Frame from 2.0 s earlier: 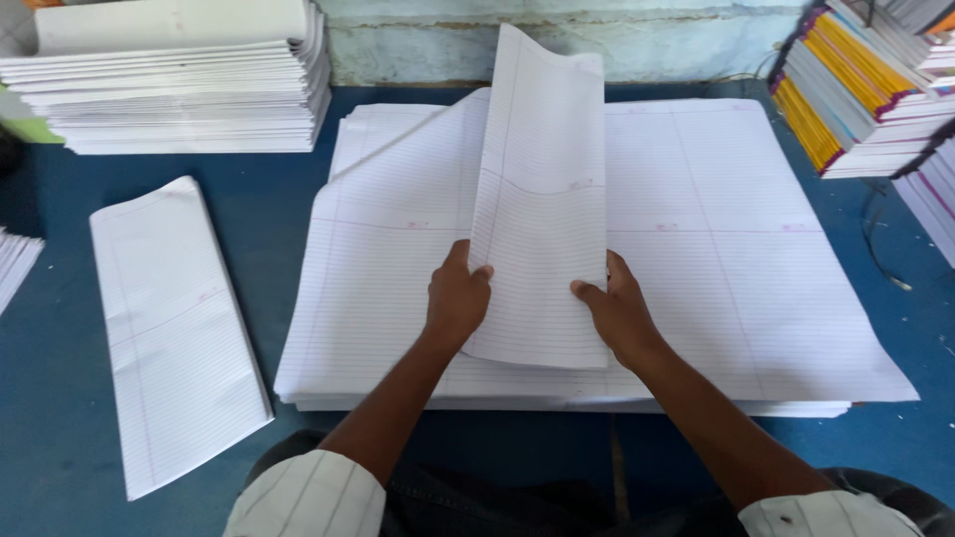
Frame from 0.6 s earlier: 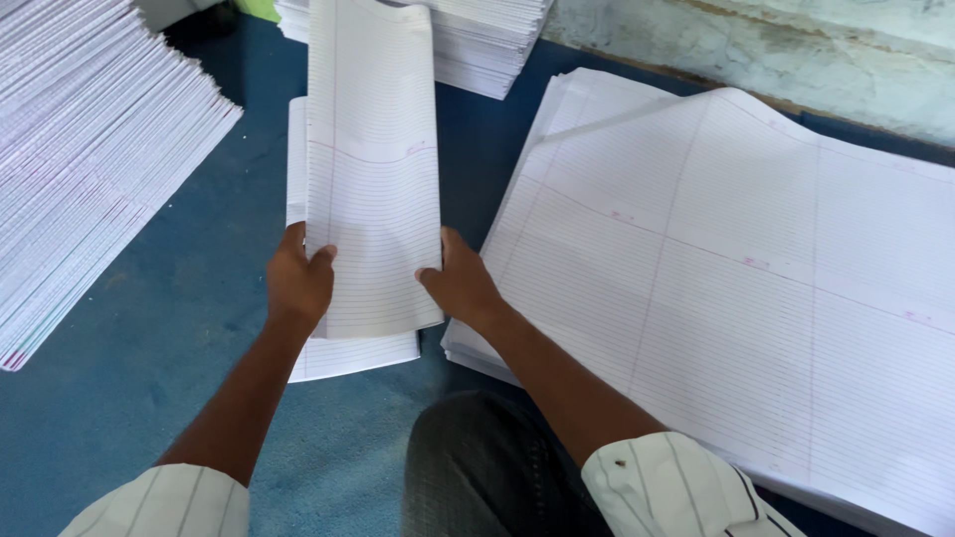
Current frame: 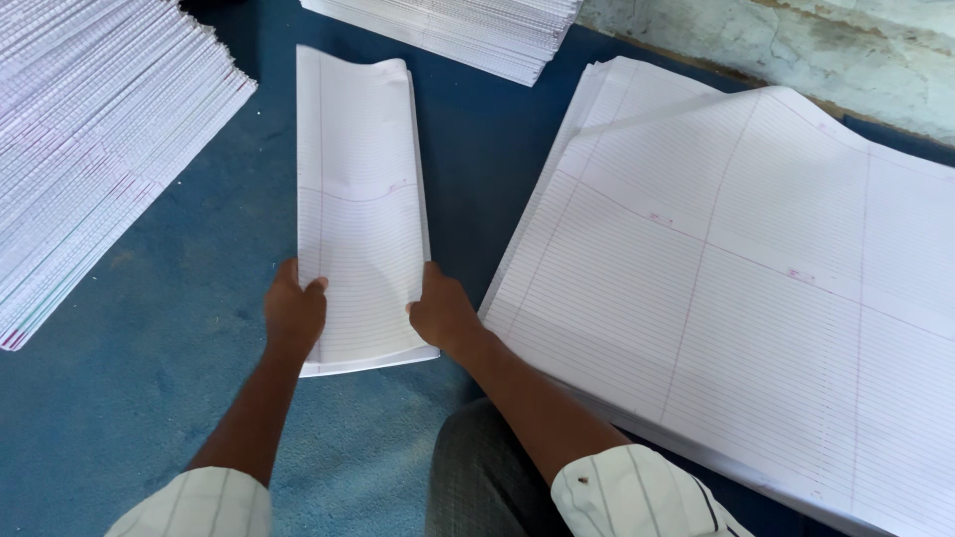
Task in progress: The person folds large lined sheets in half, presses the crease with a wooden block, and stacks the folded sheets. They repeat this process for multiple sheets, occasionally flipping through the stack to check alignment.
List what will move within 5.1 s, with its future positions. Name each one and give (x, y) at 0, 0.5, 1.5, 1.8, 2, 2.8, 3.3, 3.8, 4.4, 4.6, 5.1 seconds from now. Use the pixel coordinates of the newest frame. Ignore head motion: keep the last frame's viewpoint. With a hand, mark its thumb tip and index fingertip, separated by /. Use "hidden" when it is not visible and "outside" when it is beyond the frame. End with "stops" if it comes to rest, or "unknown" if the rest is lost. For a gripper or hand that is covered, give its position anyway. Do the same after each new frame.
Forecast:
left hand: (321, 280)/(306, 265) (334, 287)/(311, 269) (332, 298)/(310, 296) (327, 293)/(313, 295) (325, 291)/(316, 290) (329, 282)/(272, 266) (467, 217)/(461, 192) (667, 319)/(664, 299) (738, 376)/(736, 346) (768, 398)/(783, 380) outside
right hand: (410, 304)/(427, 277) (428, 313)/(448, 275) (427, 322)/(443, 289) (427, 320)/(442, 292) (425, 321)/(439, 294) (400, 300)/(399, 270) (598, 249)/(597, 229) (770, 370)/(768, 339) (905, 463)/(911, 414) outside outside

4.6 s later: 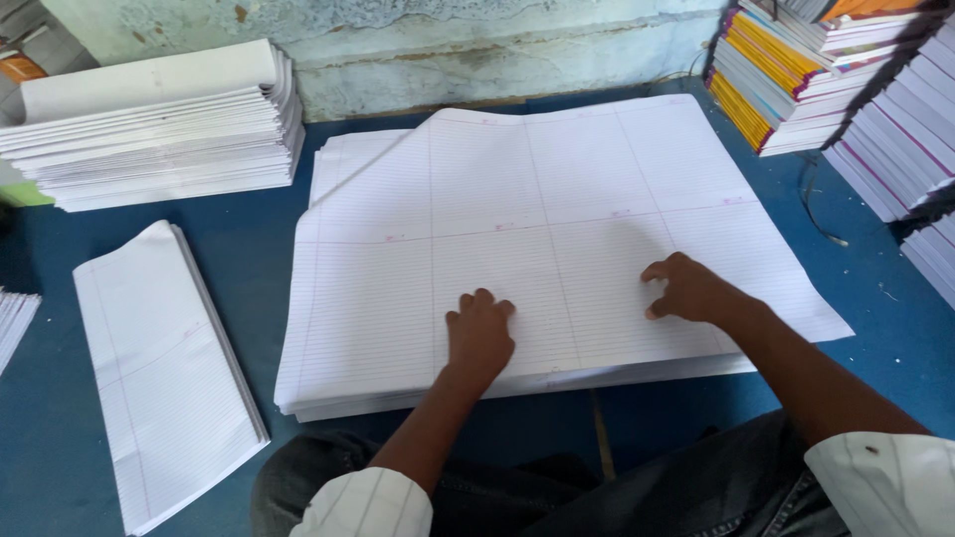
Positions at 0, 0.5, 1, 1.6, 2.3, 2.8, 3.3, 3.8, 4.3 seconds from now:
bunch of large lined sheets: (548, 224) (548, 224) (543, 235) (550, 233) (567, 233) stops
left hand: (498, 333)/(508, 313) (671, 375)/(665, 348) (724, 369)/(746, 335) (728, 367)/(740, 330) (862, 350)/(819, 320) (828, 306)/(815, 311) (818, 304)/(818, 315) (832, 297)/(815, 305) (812, 285)/(778, 279)
right hand: (650, 321)/(646, 284) (751, 304)/(757, 276) (821, 304)/(840, 310) (822, 301)/(846, 313) (897, 244)/(843, 282) (887, 246)/(844, 286) (873, 256)/(855, 295) (854, 258)/(847, 305) (848, 318)/(847, 349)

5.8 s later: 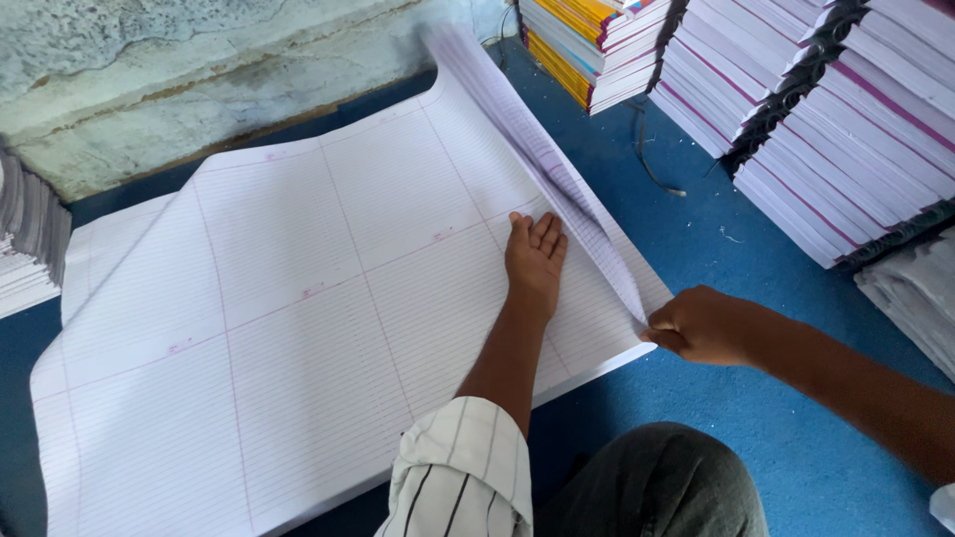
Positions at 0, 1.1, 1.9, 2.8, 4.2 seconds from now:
left hand: (513, 215)/(532, 220) (568, 185)/(518, 185) (565, 198)/(499, 171) (563, 199)/(508, 170) (573, 200)/(549, 182)
right hand: (646, 338)/(664, 346) (651, 345)/(641, 344) stops

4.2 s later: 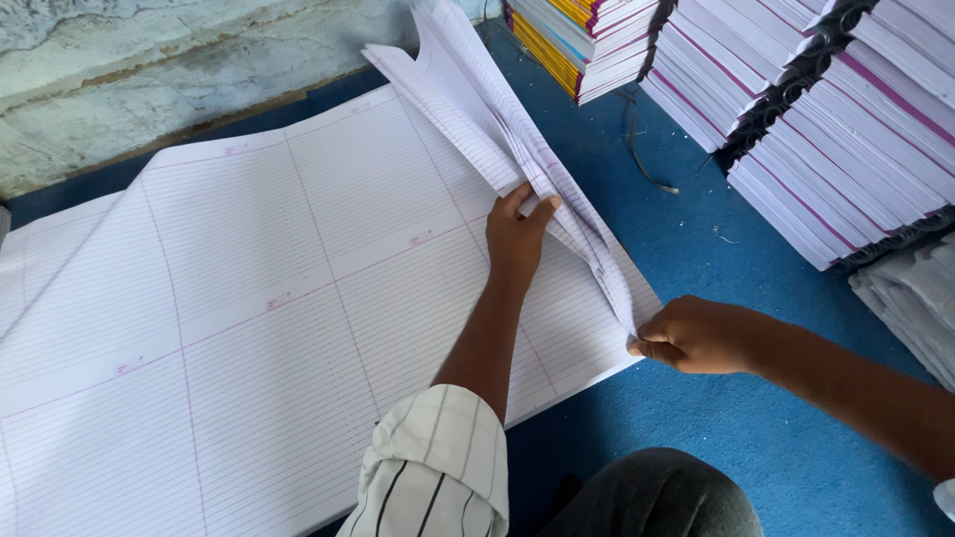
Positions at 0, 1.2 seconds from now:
left hand: (558, 200)/(532, 179) (551, 200)/(546, 207)

